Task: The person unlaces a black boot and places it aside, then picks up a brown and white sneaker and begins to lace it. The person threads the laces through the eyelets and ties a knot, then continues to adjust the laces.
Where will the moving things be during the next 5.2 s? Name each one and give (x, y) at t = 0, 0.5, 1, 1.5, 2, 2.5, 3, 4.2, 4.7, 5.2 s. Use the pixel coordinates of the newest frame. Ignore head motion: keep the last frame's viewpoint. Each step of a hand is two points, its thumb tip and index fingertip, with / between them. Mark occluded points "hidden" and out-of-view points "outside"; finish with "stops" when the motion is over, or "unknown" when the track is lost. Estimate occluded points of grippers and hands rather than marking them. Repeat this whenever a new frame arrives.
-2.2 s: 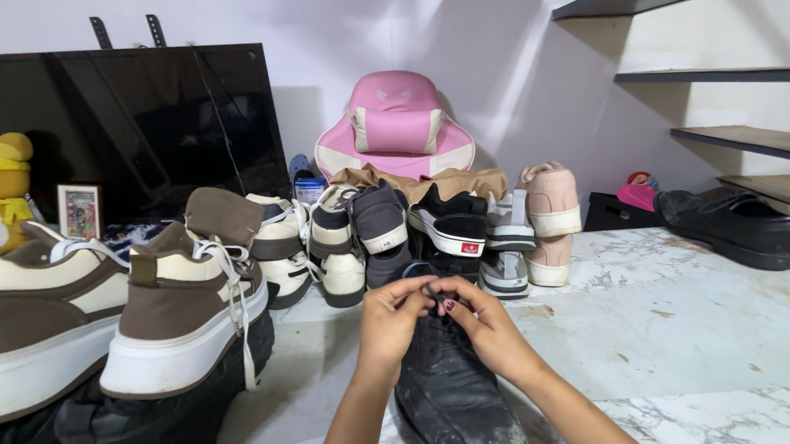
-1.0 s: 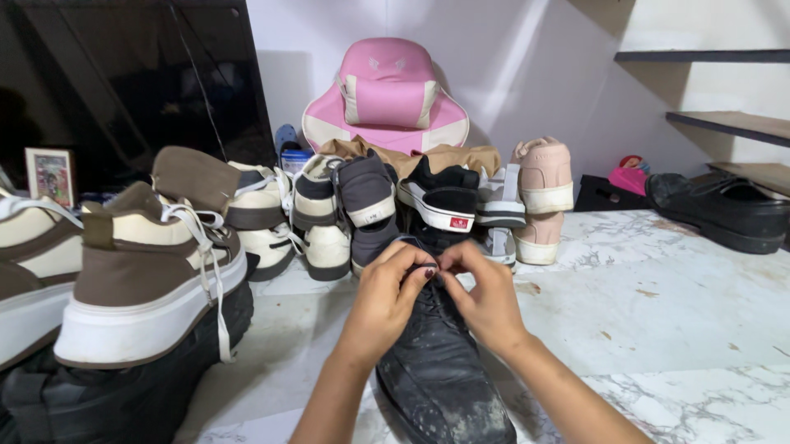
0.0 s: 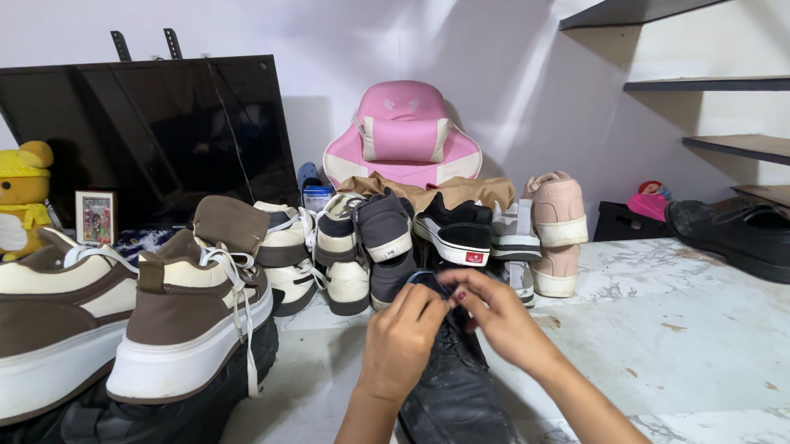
black leather lace-up shoe: (451, 382) (443, 378) (436, 372) (434, 371) (438, 370) (449, 389) (461, 405) (465, 387) (468, 310) (458, 296)
left hand: (442, 312)/(440, 312) (438, 316)/(431, 304) (405, 329)/(399, 324) (407, 325)/(403, 319) (402, 299)/(399, 309) (402, 294)/(404, 310) (409, 288)/(408, 303) (414, 412)/(382, 369) (376, 265)/(397, 274) (375, 247)/(399, 262)
right hand: (458, 295)/(443, 284) (443, 302)/(437, 312) (473, 298)/(478, 301) (451, 318)/(437, 309) (470, 285)/(467, 292) (465, 301)/(456, 297) (453, 289)/(449, 297) (507, 338)/(492, 299) (539, 305)/(533, 278) (536, 299)/(546, 263)

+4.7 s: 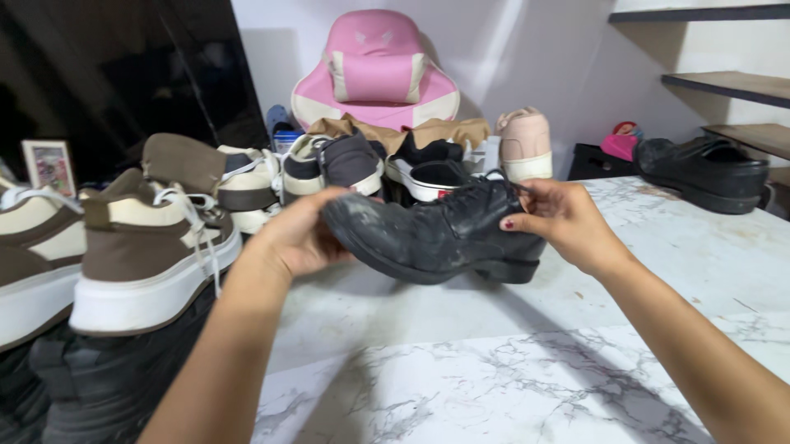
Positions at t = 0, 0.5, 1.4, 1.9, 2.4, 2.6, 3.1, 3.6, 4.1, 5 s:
black leather lace-up shoe: (438, 234) (429, 220) (580, 257) (630, 249) (617, 244) (608, 242) (613, 231) (601, 236) (594, 231) (663, 116)
black leather lace-up shoe: (704, 173) (704, 173) (704, 173) (704, 173) (675, 173) (670, 183) (679, 169) (669, 214) (663, 207) (708, 190)
left hand: (347, 193)/(370, 203) (346, 175)/(372, 192) (504, 215)/(482, 213) (688, 294)/(655, 242) (661, 308)/(624, 249) (643, 296)/(608, 241) (644, 288)/(609, 236) (630, 295)/(604, 237) (631, 284)/(596, 233) (570, 97)/(555, 123)
right hand: (505, 226)/(501, 202) (501, 218)/(513, 183) (666, 307)/(696, 283) (661, 289)/(678, 263) (693, 197)/(717, 155) (707, 201)/(708, 167) (698, 203)/(703, 180) (676, 235)/(690, 215) (661, 246)/(701, 203) (658, 190)/(770, 97)

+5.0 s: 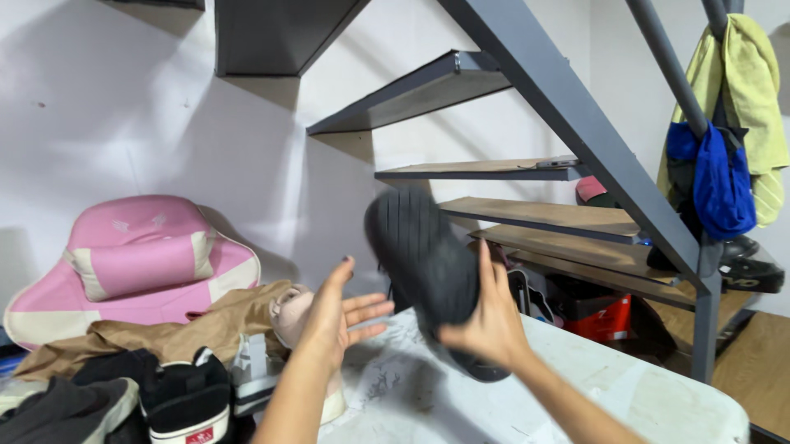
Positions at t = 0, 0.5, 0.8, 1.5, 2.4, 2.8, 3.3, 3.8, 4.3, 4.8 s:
black leather lace-up shoe: (426, 265) (458, 271) (460, 277) (417, 303) (468, 278) (459, 279) (464, 284) (443, 284) (406, 309) (379, 356)
black leather lace-up shoe: (475, 358) (475, 358) (475, 358) (475, 358) (475, 358) (475, 358) (475, 358) (475, 358) (475, 358) (462, 336)
left hand: (344, 264)/(349, 276) (412, 403)/(402, 405) (407, 408)/(393, 403) (393, 341)/(355, 314) (434, 425)/(400, 385) (445, 426)/(409, 384) (444, 428)/(409, 395) (427, 434)/(401, 396) (417, 422)/(377, 380) (430, 398)/(394, 344)
right hand: (444, 332)/(488, 242) (449, 269)/(473, 256) (448, 272)/(474, 254) (507, 308)/(448, 265) (456, 279)/(470, 249) (450, 293)/(453, 261) (463, 293)/(465, 270) (454, 307)/(461, 262) (437, 350)/(419, 344) (473, 366)/(483, 334)

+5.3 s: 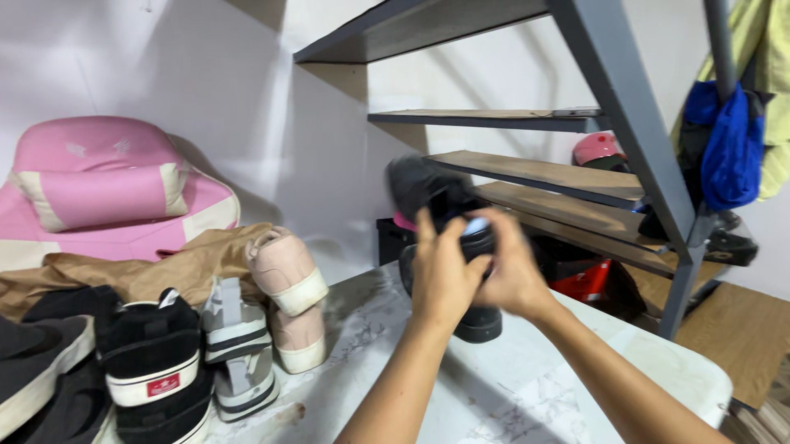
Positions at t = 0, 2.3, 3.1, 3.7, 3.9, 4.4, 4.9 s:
black leather lace-up shoe: (442, 210) hidden (221, 418) stops
black leather lace-up shoe: (467, 314) hidden (413, 304) stops
pink sneaker: (286, 269) (286, 269) (286, 269) (250, 282) (257, 278) outside (202, 238)
left hand: (485, 264)/(462, 223) (43, 288)/(65, 273) outside (170, 347)/(154, 297) (212, 327)/(192, 275) (54, 260)/(47, 237) outside

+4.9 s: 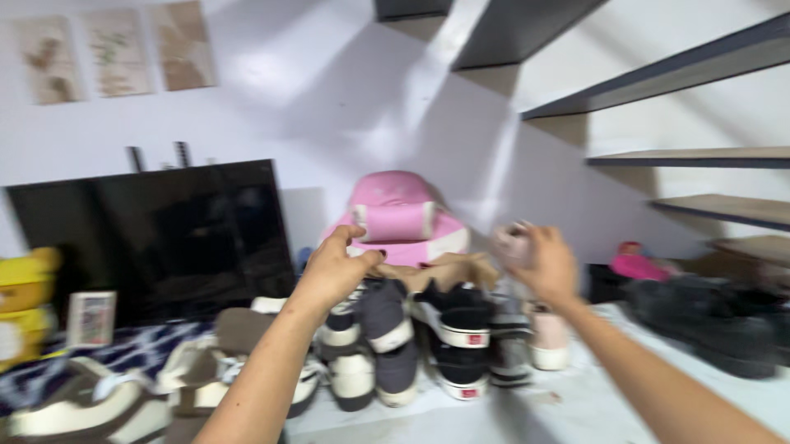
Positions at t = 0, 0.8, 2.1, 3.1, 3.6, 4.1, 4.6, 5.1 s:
pink sneaker: (521, 250) (540, 283) stops
brown and white sneaker: (216, 376) (216, 376) outside outside outside outside outside (490, 436)
brown and white sneaker: (86, 407) (127, 438) (165, 431) (199, 427) (199, 427) (190, 418) (198, 420) (198, 420)
white shoelace: (343, 347) (343, 347) (343, 347) (357, 394) (284, 321) outside (411, 431) (460, 320)
left hand: (374, 256)/(357, 234) (196, 335)/(197, 330) (146, 405)/(139, 375) (413, 386)/(412, 346) (327, 364)/(331, 348) (274, 319)/(281, 309) (406, 378)/(403, 387) (402, 330)/(398, 320)
right hand: (510, 269)/(526, 230) (427, 286)/(422, 282) (455, 371)/(461, 367) (478, 403)/(486, 382) (487, 379)/(473, 383) outside/(474, 423) (478, 399)/(458, 370) (509, 320)/(496, 312)

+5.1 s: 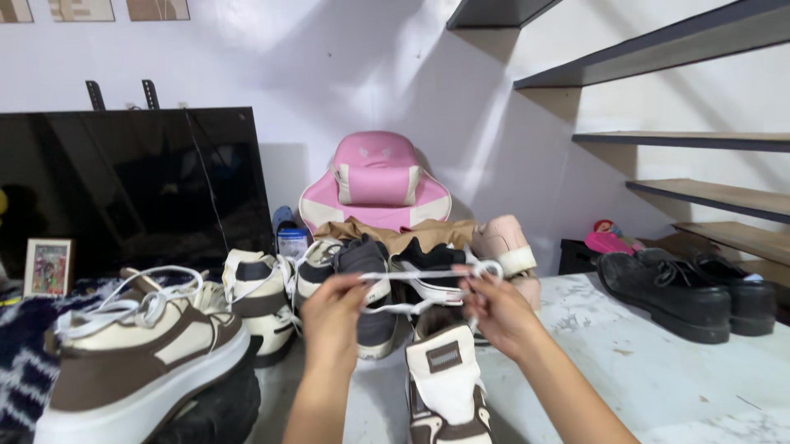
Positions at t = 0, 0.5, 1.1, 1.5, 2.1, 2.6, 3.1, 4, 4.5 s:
brown and white sneaker: (447, 388) (447, 388) (447, 388) (447, 388) (447, 388) (441, 399) (443, 403) (439, 408) (447, 418)
white shoelace: (420, 276) (400, 285) (418, 285) (424, 285) (395, 321) (338, 429) stops
left hand: (364, 289)/(361, 279) (258, 283)/(247, 277) (365, 292)/(374, 294) (249, 262)/(257, 272) (384, 322)/(371, 304) (407, 344)/(406, 307) (409, 328)/(418, 343) (416, 303)/(405, 329) (450, 367)/(435, 327)
right hand: (469, 283)/(458, 275) (558, 266)/(546, 259) (479, 288)/(464, 288) (614, 309)/(607, 307) (444, 294)/(434, 293) (464, 369)/(446, 344) (444, 361)/(450, 361) (438, 338)/(448, 339) (466, 363)/(450, 329)

